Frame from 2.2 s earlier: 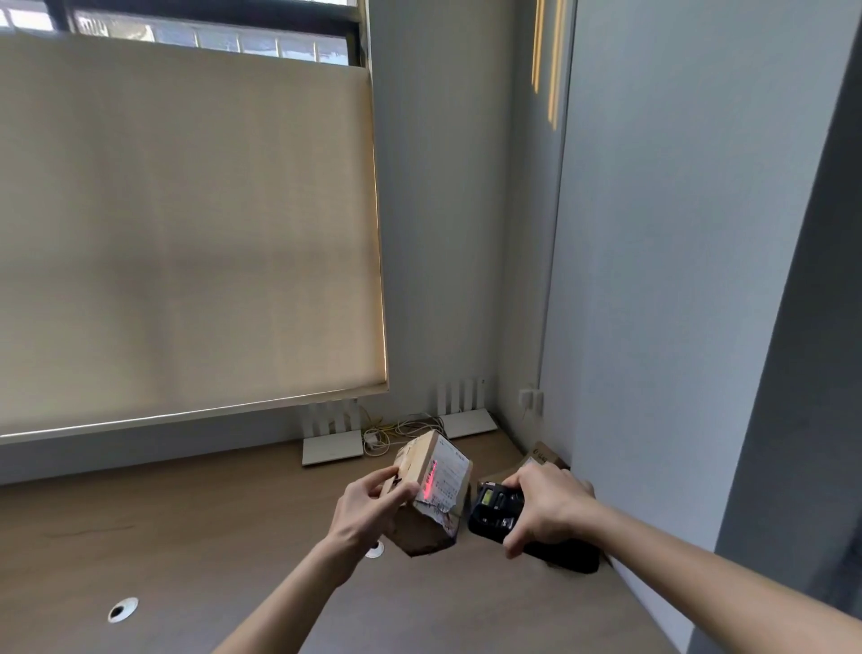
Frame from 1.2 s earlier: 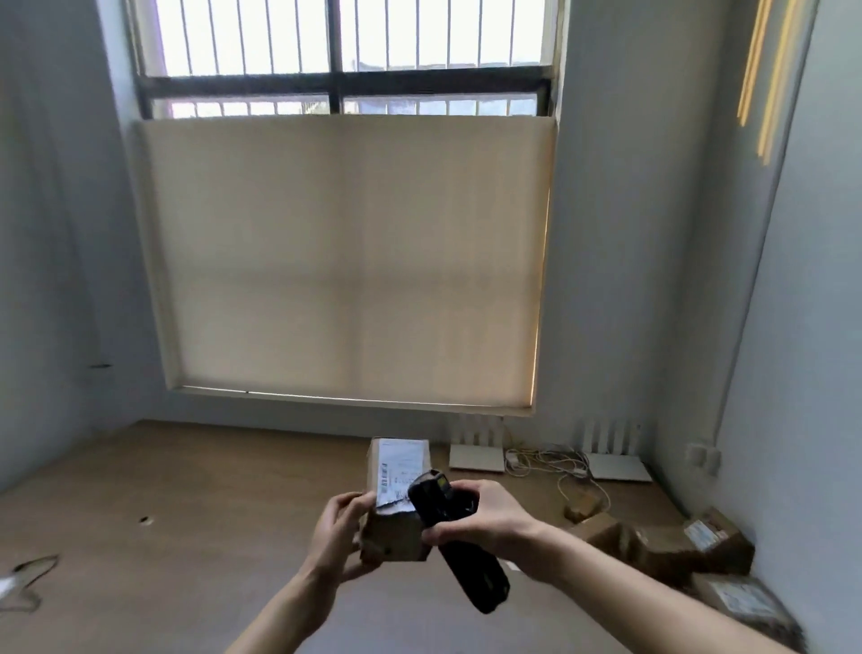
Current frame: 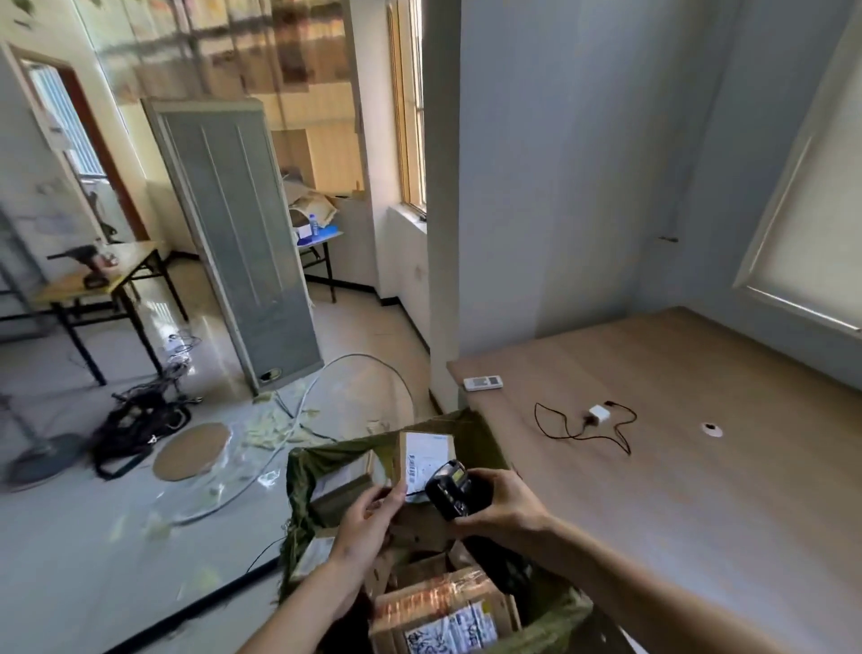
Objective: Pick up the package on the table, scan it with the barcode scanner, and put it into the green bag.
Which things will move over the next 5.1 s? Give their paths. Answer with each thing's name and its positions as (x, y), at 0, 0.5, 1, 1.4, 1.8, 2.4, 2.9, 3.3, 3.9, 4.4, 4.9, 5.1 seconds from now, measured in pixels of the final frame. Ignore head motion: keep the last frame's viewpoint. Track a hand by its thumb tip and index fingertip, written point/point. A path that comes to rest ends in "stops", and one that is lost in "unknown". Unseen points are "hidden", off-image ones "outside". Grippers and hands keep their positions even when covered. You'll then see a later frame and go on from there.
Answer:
black handheld barcode scanner: (477, 526) (450, 488) (486, 472) (669, 495) hidden hidden hidden hidden hidden hidden hidden hidden
small cardboard box with torn white label: (426, 483) (413, 473) (396, 475) (391, 467) stops
left hand: (405, 486)/(396, 488) (398, 462)/(390, 471) (387, 444)/(381, 437) (529, 411)/(523, 394) outside unknown
right hand: (449, 533)/(453, 494) (425, 494)/(433, 468) (460, 486)/(475, 454) (628, 497)/(641, 456) outside unknown

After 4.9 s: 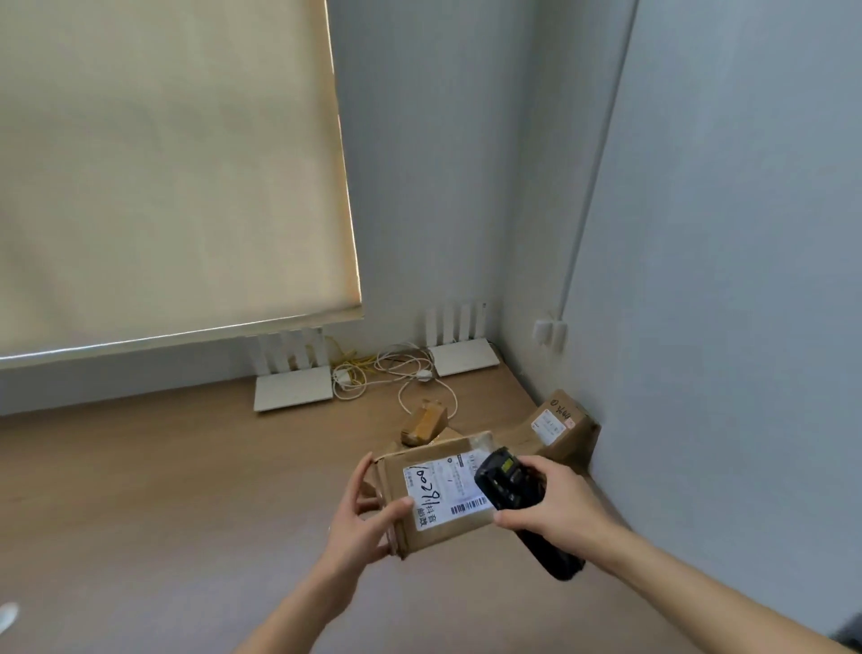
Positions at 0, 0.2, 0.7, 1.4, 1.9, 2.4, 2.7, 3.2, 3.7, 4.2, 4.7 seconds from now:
black handheld barcode scanner: (528, 514) (430, 548) outside outside outside hidden hidden hidden hidden hidden hidden
flat cardboard box marked 100291: (438, 492) (283, 501) outside outside hidden hidden hidden hidden hidden hidden hidden
left hand: (416, 506)/(376, 455) (245, 536)/(197, 468) outside outside unknown
right hand: (493, 527)/(504, 466) (375, 579)/(398, 485) outside/(164, 583) outside/(97, 608) outside unknown

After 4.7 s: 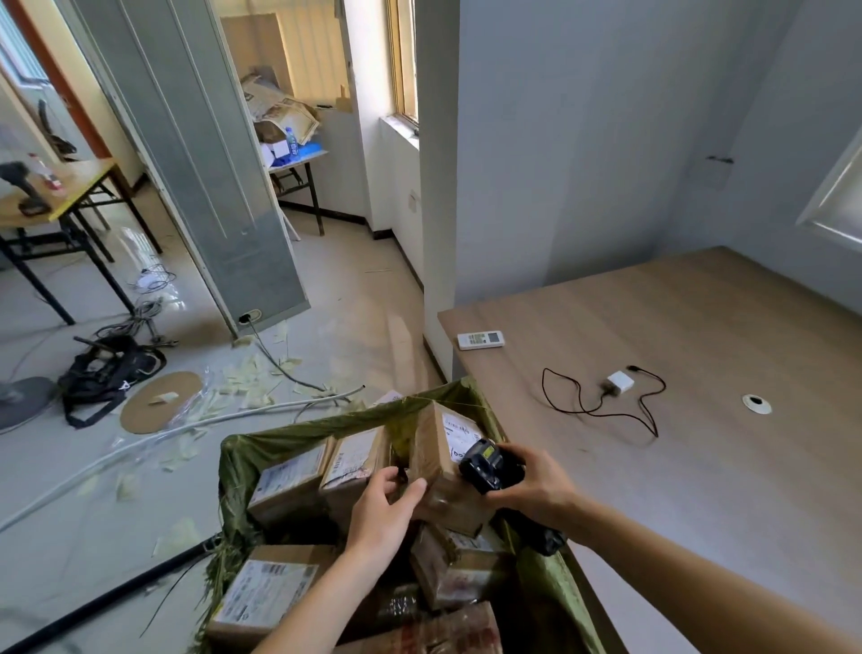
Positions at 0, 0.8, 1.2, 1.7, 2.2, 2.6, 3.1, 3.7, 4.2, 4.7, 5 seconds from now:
black handheld barcode scanner: (510, 494) outside hidden hidden hidden hidden hidden hidden hidden hidden hidden
left hand: (419, 476)/(399, 466) (601, 592)/(554, 498) unknown
right hand: (481, 502)/(489, 453) outside/(800, 651) unknown

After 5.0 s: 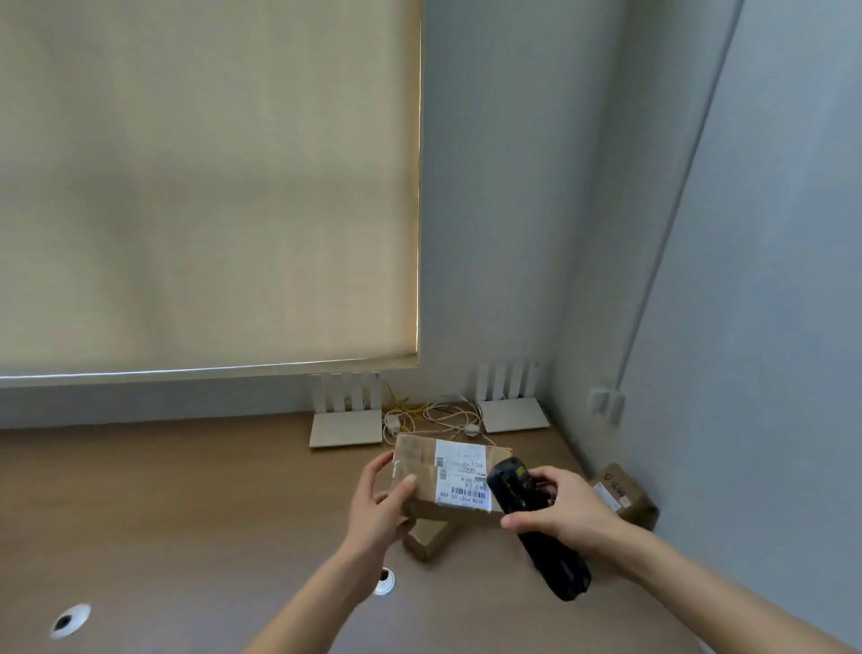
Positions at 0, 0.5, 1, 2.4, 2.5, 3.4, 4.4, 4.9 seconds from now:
black handheld barcode scanner: (539, 529) (630, 652) outside outside outside hidden hidden hidden
long taped cardboard box with white label: (451, 480) (374, 505) (135, 573) outside hidden hidden hidden hidden
left hand: (418, 484)/(401, 455) (302, 544)/(268, 453) outside outside unknown
right hand: (501, 533)/(517, 483) outside/(551, 545) outside outside unknown

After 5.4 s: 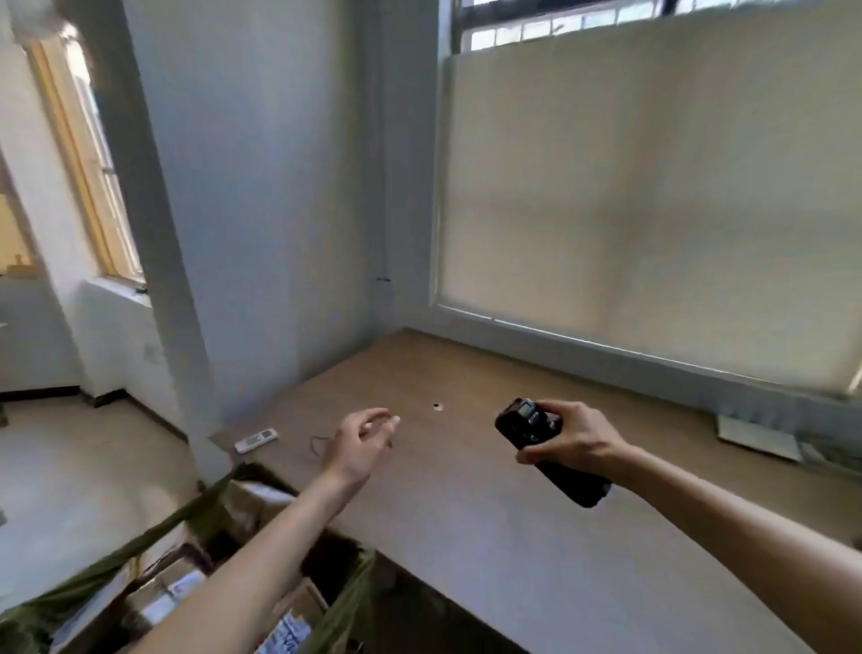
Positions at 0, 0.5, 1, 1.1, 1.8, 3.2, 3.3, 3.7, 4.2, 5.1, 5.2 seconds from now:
black handheld barcode scanner: (552, 452) outside outside outside outside outside outside outside outside outside outside
left hand: (397, 422)/(390, 417) outside outside outside outside outside outside outside outside outside outside
right hand: (516, 458)/(518, 410) outside outside outside outside outside outside outside outside outside outside

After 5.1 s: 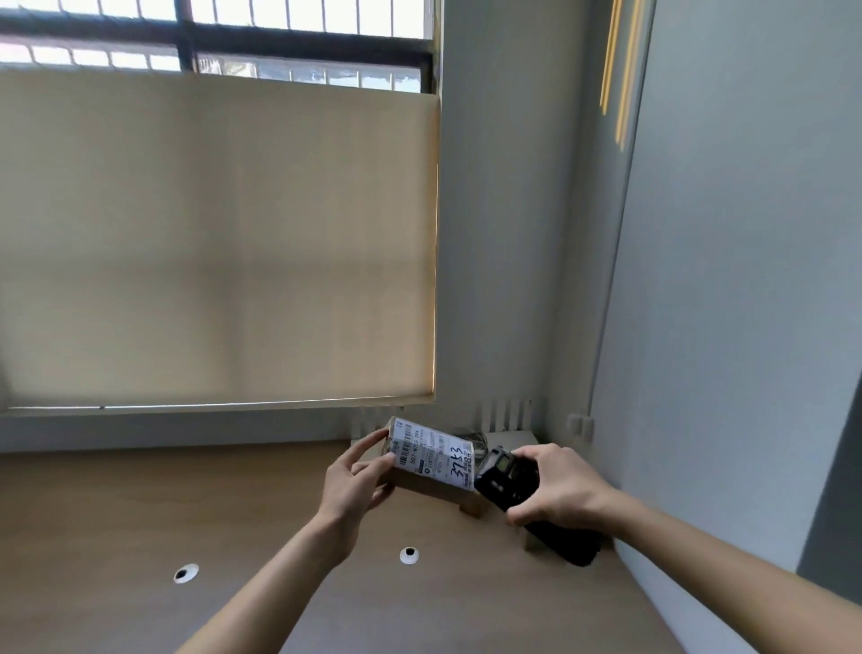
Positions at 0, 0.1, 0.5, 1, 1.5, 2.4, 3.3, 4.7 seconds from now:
black handheld barcode scanner: (537, 507) (523, 503) (441, 496) (393, 495) (353, 508) outside hidden hidden
slim cardboard box marked 3713: (431, 461) (407, 463) (325, 466) (275, 474) (222, 501) outside hidden hidden
left hand: (395, 460)/(392, 432) (374, 462)/(374, 432) (296, 458)/(293, 430) (243, 468)/(240, 441) (183, 501)/(177, 471) outside unknown
right hand: (507, 521)/(502, 475) (498, 520)/(497, 484) (410, 521)/(413, 475) (360, 524)/(364, 476) (312, 543)/(316, 486) outside unknown

